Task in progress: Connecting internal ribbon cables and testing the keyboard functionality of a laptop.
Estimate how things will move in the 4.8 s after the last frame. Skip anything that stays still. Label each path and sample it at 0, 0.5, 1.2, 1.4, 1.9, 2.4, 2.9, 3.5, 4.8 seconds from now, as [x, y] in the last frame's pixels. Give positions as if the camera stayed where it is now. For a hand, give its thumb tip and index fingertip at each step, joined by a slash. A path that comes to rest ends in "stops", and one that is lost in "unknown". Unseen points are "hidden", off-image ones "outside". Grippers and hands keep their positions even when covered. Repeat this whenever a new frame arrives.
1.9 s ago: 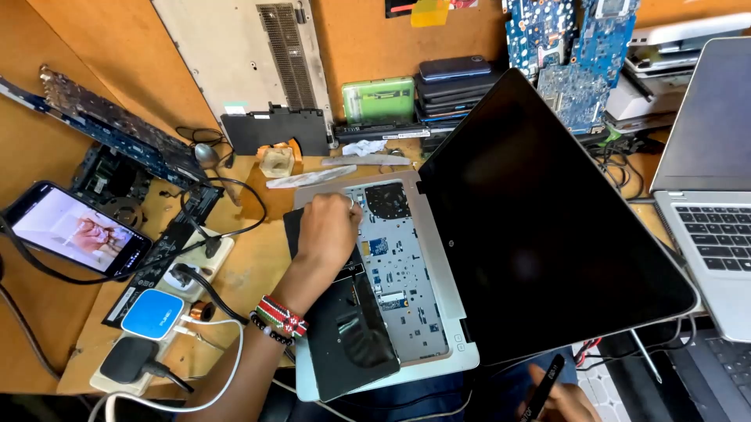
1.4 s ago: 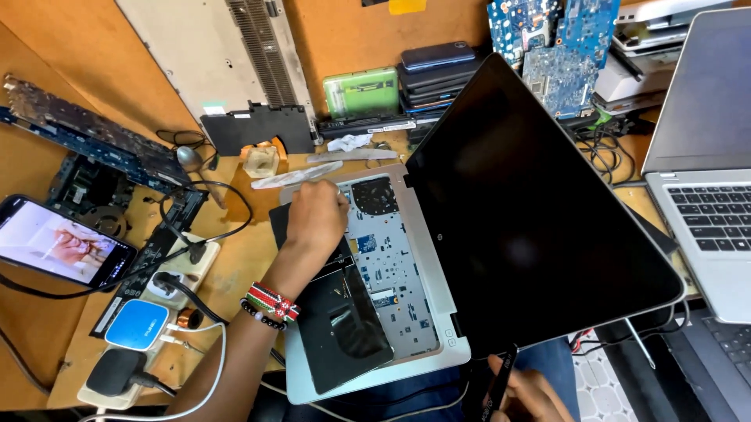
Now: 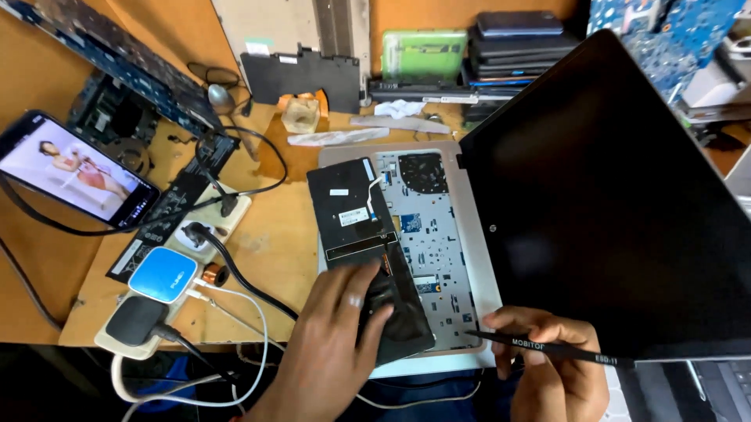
black tweezers: [546, 348] [508, 359] [446, 359] [453, 362] [457, 358] [457, 337] [455, 337] [450, 329] [448, 325]
left hand: [390, 309]/[378, 263] [415, 352]/[376, 291] [421, 326]/[413, 271] [430, 348]/[432, 290] [432, 375]/[426, 295] [429, 379]/[420, 300] [426, 372]/[426, 295] [425, 381]/[421, 293] [422, 380]/[424, 292]
right hand: [533, 344]/[538, 338] [505, 364]/[464, 324] [429, 313]/[418, 293] [436, 319]/[422, 306] [440, 309]/[436, 300] [441, 297]/[433, 290] [443, 298]/[438, 291] [447, 293]/[433, 283] [443, 287]/[431, 283]

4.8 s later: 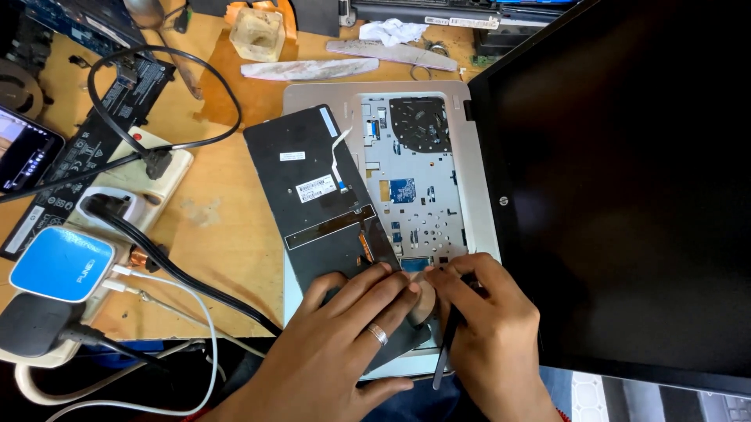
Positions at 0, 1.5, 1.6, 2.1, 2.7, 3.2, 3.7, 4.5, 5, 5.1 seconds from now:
black tweezers: [449, 328] [449, 318] [450, 318] [462, 325] [463, 326] [469, 332] [487, 333] [461, 280] [494, 253] [512, 263]
left hand: [413, 388]/[421, 286] [417, 384]/[415, 289] [415, 384]/[414, 290] [416, 386]/[418, 287] [416, 391]/[422, 287] [415, 390]/[419, 288] [399, 356]/[370, 292] [400, 325]/[380, 255] [385, 278]/[389, 236] [379, 271]/[382, 230]
right hand: [445, 279]/[430, 274] [438, 321]/[427, 316] [441, 320]/[428, 321] [442, 314]/[437, 316] [438, 311]/[434, 313] [442, 310]/[438, 318] [446, 307]/[455, 313] [418, 265]/[420, 269] [451, 234]/[464, 240] [471, 235]/[480, 246]

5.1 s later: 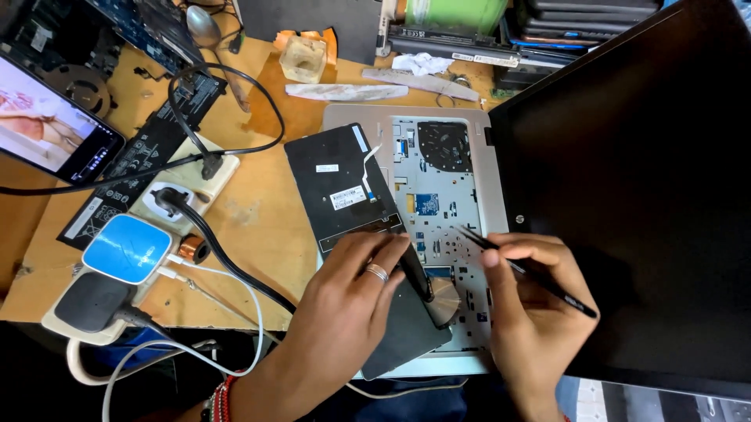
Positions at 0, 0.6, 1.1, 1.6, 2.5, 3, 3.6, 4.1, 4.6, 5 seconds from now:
black laptop keyboard with ribbon cables: [367, 244] [366, 248] [359, 250] stops
black tweezers: [527, 272] [509, 309] [449, 302] [461, 270] [457, 275] [450, 271] [477, 260] [510, 269] [485, 257] [479, 257]
left hand: [402, 275]/[408, 238] [404, 270]/[406, 240] [384, 254]/[391, 216] [370, 249]/[379, 216] [400, 245]/[408, 245] [415, 243]/[422, 251] [405, 240]/[417, 241] [390, 248]/[414, 252] [396, 246]/[418, 249] [396, 245]/[419, 250]
right hand: [490, 246]/[498, 256] [491, 275]/[461, 272] [410, 262]/[399, 250] [425, 238]/[424, 241] [432, 257]/[426, 248] [432, 256]/[432, 245] [463, 237]/[441, 224] [483, 248]/[486, 249] [465, 259]/[474, 250] [457, 258]/[468, 253]

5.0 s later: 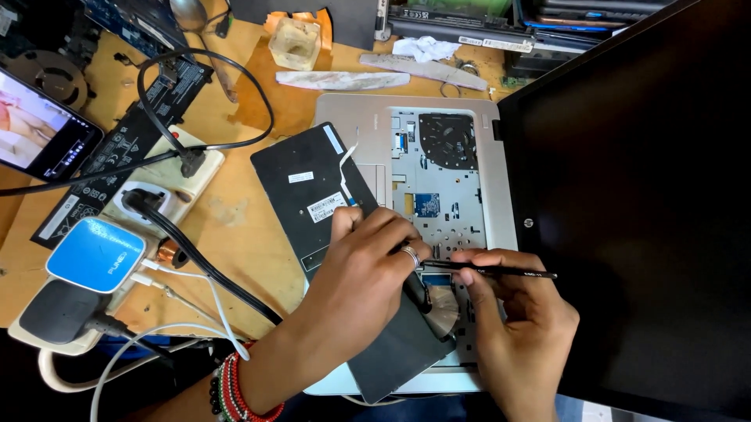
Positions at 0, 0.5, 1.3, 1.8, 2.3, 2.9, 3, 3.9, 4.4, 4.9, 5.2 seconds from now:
black tweezers: [488, 268] [490, 268] [500, 269] [501, 269] [503, 269] [501, 269] [501, 269] [497, 262] [496, 261] [499, 269] [501, 270]
left hand: [397, 252]/[422, 258] [402, 246]/[427, 248] [419, 242]/[430, 231] [421, 246]/[427, 235] [422, 248]/[424, 235] [421, 247]/[427, 226] [421, 247]/[425, 230] [414, 249]/[429, 233] [418, 250]/[431, 230] stops

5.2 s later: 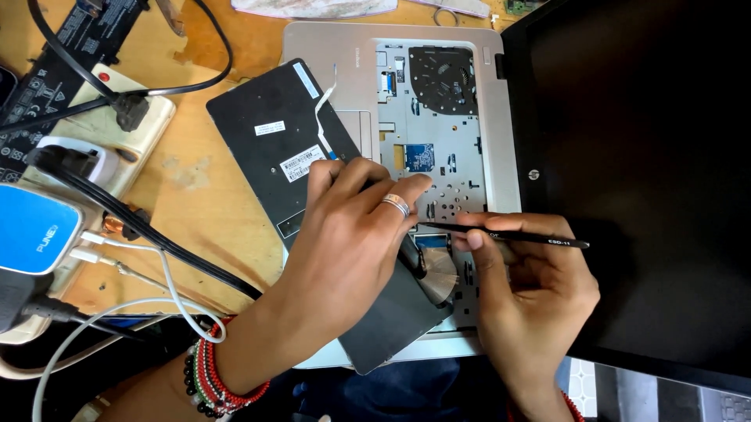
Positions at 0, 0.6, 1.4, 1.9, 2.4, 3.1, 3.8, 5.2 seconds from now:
left hand: [409, 215]/[423, 187] [408, 207]/[425, 188] [411, 204]/[433, 170] [416, 206]/[431, 165] [410, 205]/[430, 166] [391, 203]/[434, 176] [403, 205]/[437, 174] [400, 209]/[441, 178]

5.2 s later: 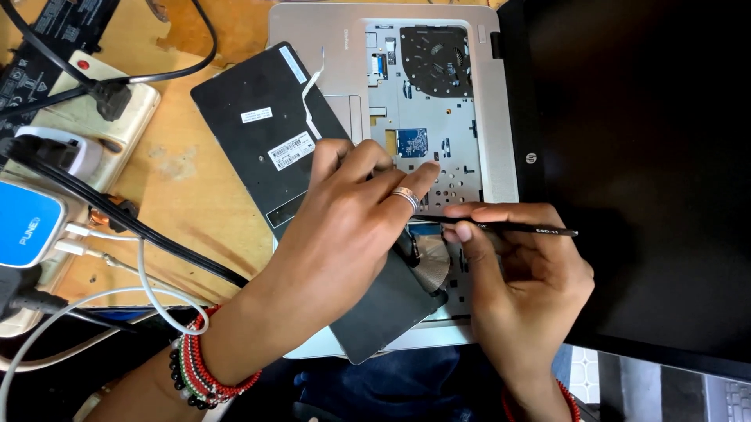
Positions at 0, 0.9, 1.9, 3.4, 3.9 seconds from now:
black laptop keyboard with ribbon cables: [319, 199] [318, 203] [292, 233] [294, 203] [300, 202]
black tweezers: [495, 225] [497, 219] [591, 223] [401, 62] [397, 43]
left hand: [389, 198]/[429, 165] [386, 197]/[427, 166] outside/[458, 396] outside/[420, 337] [406, 352]/[406, 320]
right hand: [462, 217]/[474, 215] [465, 214]/[482, 210] [574, 218]/[539, 210] [387, 76]/[379, 66] [362, 51]/[367, 65]

